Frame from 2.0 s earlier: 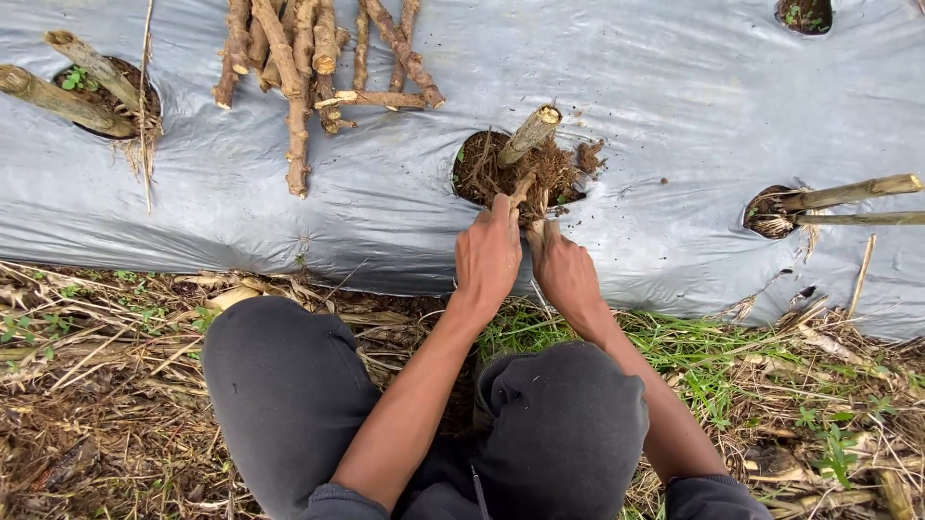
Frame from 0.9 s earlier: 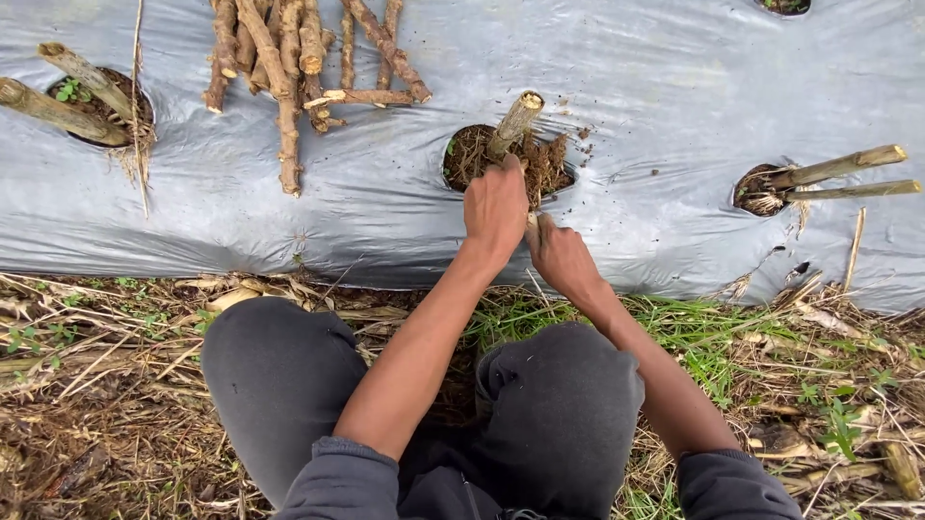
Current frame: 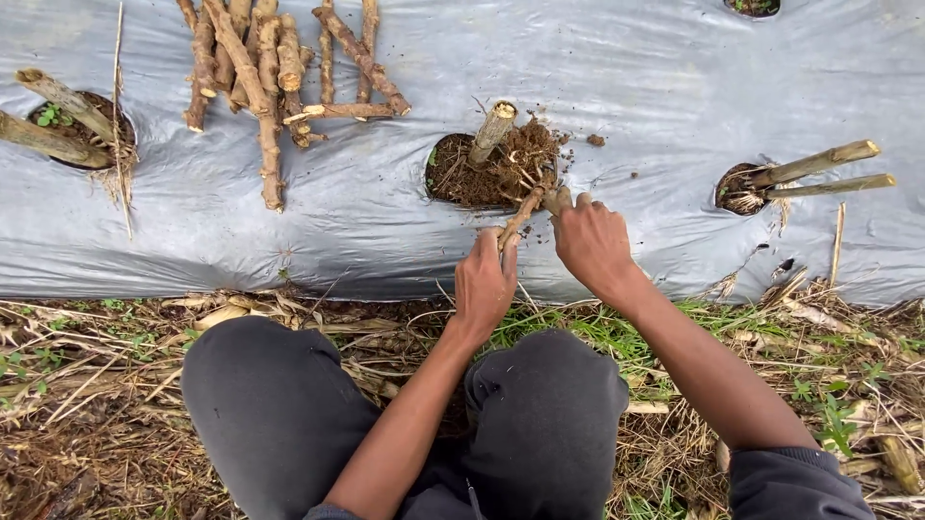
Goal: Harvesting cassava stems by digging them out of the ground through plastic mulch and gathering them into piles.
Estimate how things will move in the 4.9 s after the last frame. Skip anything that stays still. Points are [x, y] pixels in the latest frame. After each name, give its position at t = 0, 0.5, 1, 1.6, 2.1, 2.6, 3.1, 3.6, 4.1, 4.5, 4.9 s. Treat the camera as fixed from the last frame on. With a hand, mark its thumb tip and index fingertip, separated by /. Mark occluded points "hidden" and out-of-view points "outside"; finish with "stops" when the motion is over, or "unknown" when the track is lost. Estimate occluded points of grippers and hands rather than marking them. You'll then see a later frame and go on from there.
short brown cassava stick: [517, 220] [482, 180] [480, 194] [498, 211] [476, 195] [509, 199] [495, 205] [469, 190] [478, 215] [499, 210] [500, 216]
pale stalk with fibrous roots: [558, 202] [555, 205] [562, 208] [558, 215] [570, 221] [576, 201] [569, 217] [592, 209] [559, 218] [554, 210] [548, 216]
left hand: [505, 239]/[499, 238] [481, 192]/[479, 211] [479, 209]/[482, 223] [494, 218]/[492, 231] [470, 197]/[470, 214] [501, 218]/[495, 233] [491, 205]/[486, 218] [461, 200]/[458, 223] [474, 220]/[474, 238] [498, 229]/[485, 247] [490, 244]/[485, 255]
right hand: [558, 219]/[565, 195] [559, 228]/[563, 197] [570, 224]/[565, 196] [566, 229]/[557, 202] [567, 242]/[565, 217] [571, 218]/[573, 189] [571, 228]/[564, 214] [591, 227]/[594, 202] [560, 232]/[563, 210] [553, 225]/[560, 201] [544, 233]/[551, 209]

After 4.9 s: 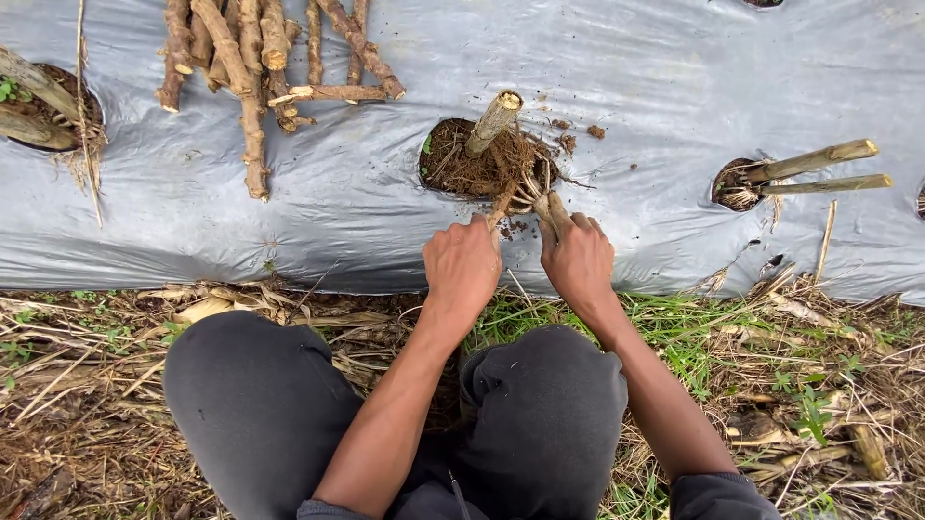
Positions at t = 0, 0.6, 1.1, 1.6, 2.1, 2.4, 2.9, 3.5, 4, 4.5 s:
short brown cassava stick: [499, 211] [471, 190] [470, 193] [480, 178] [509, 194] [488, 198] [481, 202] [526, 187] [531, 173] [507, 172]
pale stalk with fibrous roots: [546, 211] [583, 207] [531, 229] [586, 194] [581, 206] [559, 218] [563, 210] [579, 198] [573, 205] [618, 197]
left hand: [488, 240]/[481, 250] [459, 207]/[452, 220] [469, 209]/[469, 224] [478, 210]/[473, 221] [500, 215]/[500, 220] [480, 214]/[480, 222] [481, 210]/[477, 224] [509, 210]/[501, 228] [512, 205]/[505, 223] [494, 214]/[493, 234]
right hand: [542, 228]/[549, 204] [590, 208]/[570, 214] [540, 224]/[527, 239] [577, 208]/[591, 189] [583, 219]/[583, 199] [562, 235]/[559, 218] [556, 217]/[551, 204] [570, 210]/[582, 196] [581, 207]/[584, 205] [589, 206]/[607, 200]

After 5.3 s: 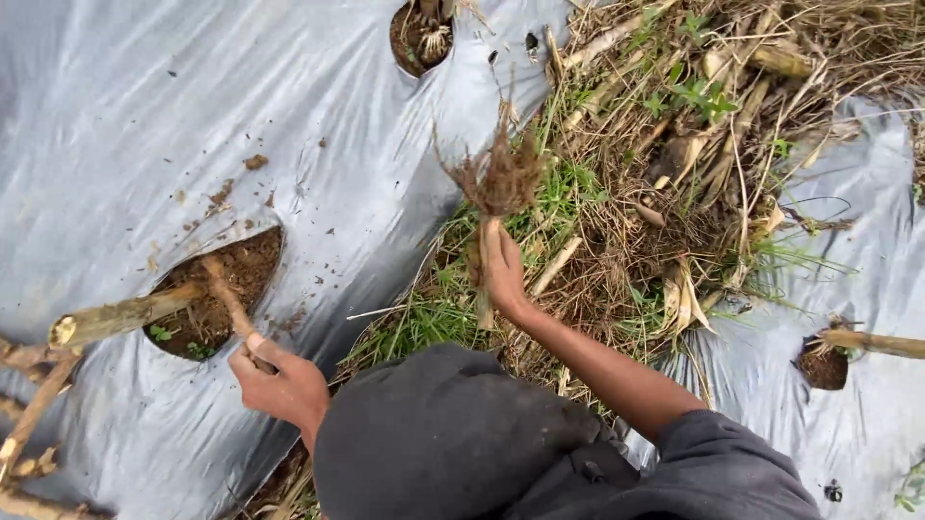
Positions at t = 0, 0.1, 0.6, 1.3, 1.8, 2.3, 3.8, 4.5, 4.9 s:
short brown cassava stick: [238, 315] [228, 305] [216, 334] outside outside outside outside outside [83, 347]
pale stalk with fibrous roots: [491, 231] [548, 235] [521, 255] stops
thick cut cassava stump: [127, 313] [127, 313] [127, 313] [157, 278] [209, 268] [211, 296] [218, 355] [172, 192] [216, 309]
left hand: [254, 343]/[261, 342] [250, 333]/[258, 336] [245, 360]/[256, 355] outside/[14, 389] outside outside/[24, 430] outside [2, 390]/[42, 406] [107, 369]/[113, 385]
right hand: [492, 226]/[473, 241] [543, 228]/[531, 236] [414, 249]/[415, 224] [134, 296]/[171, 282] [186, 285]/[206, 276] [166, 305]/[214, 308] [176, 343]/[219, 340] [141, 234]/[214, 195] [164, 320]/[205, 322]

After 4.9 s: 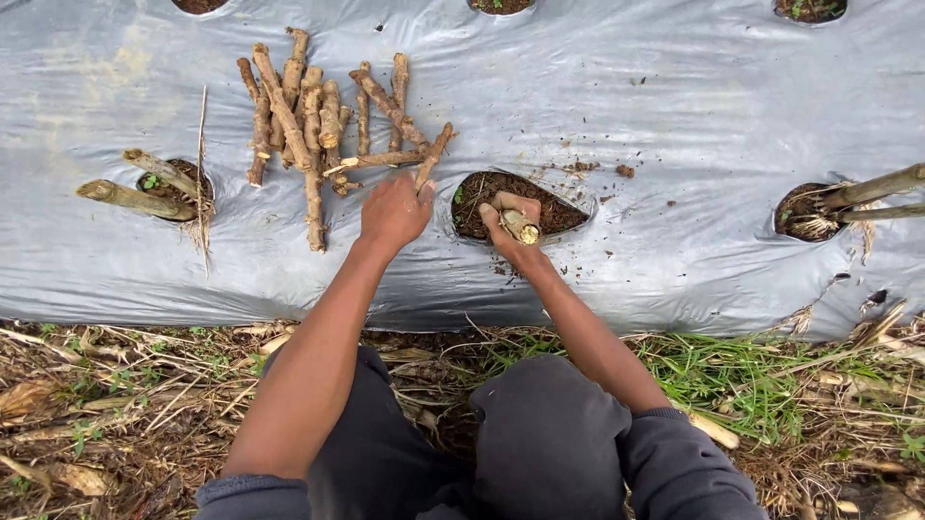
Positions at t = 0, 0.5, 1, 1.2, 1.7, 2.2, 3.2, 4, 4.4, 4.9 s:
short brown cassava stick: [429, 163] [446, 174] [446, 174] [446, 174] [446, 174] [446, 174] [446, 174] [441, 170] [440, 166] [479, 210]
thick cut cassava stump: [519, 225] [516, 205] [527, 214] [528, 225] [532, 272] [549, 307] [596, 268] [637, 154] [633, 183] [611, 239]
left hand: [425, 186]/[408, 195] [502, 182]/[515, 194] [519, 173]/[530, 178] [523, 170]/[534, 177] [516, 204]/[522, 218] [512, 231]/[525, 253] [549, 201]/[565, 216] [428, 203]/[420, 181] [432, 173]/[414, 191] [470, 219]/[461, 230]
right hand: [483, 197]/[492, 221] [544, 212]/[527, 181] [495, 197]/[501, 216] [505, 200]/[508, 229] [516, 241]/[515, 268] [533, 271]/[535, 302] [576, 262]/[586, 250] [575, 141]/[566, 160] [539, 181]/[548, 179] [538, 213]/[536, 206]

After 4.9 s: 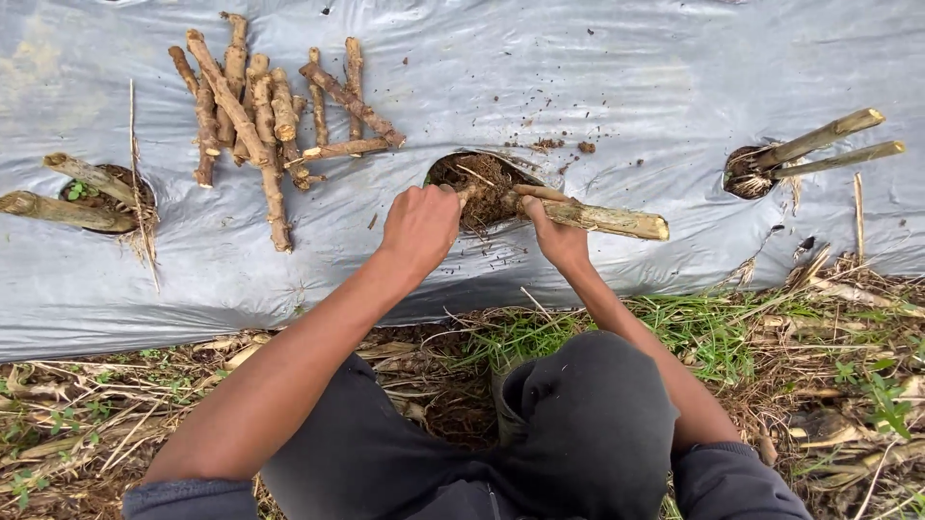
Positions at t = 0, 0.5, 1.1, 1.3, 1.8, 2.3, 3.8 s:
short brown cassava stick: [460, 198] [438, 179] [440, 163] [426, 211] [454, 211] [446, 197] [421, 162]
left hand: [449, 209]/[440, 221] [429, 185]/[416, 203] [435, 170]/[419, 195] [428, 203]/[417, 219] [453, 212]/[440, 230] [440, 201]/[421, 217] [413, 179]/[405, 176]
right hand: [518, 198]/[513, 191] [536, 200]/[531, 189] [538, 199]/[531, 190] [537, 198]/[531, 190] [533, 194]/[529, 189] [536, 195]/[533, 190] [535, 207]/[527, 202]

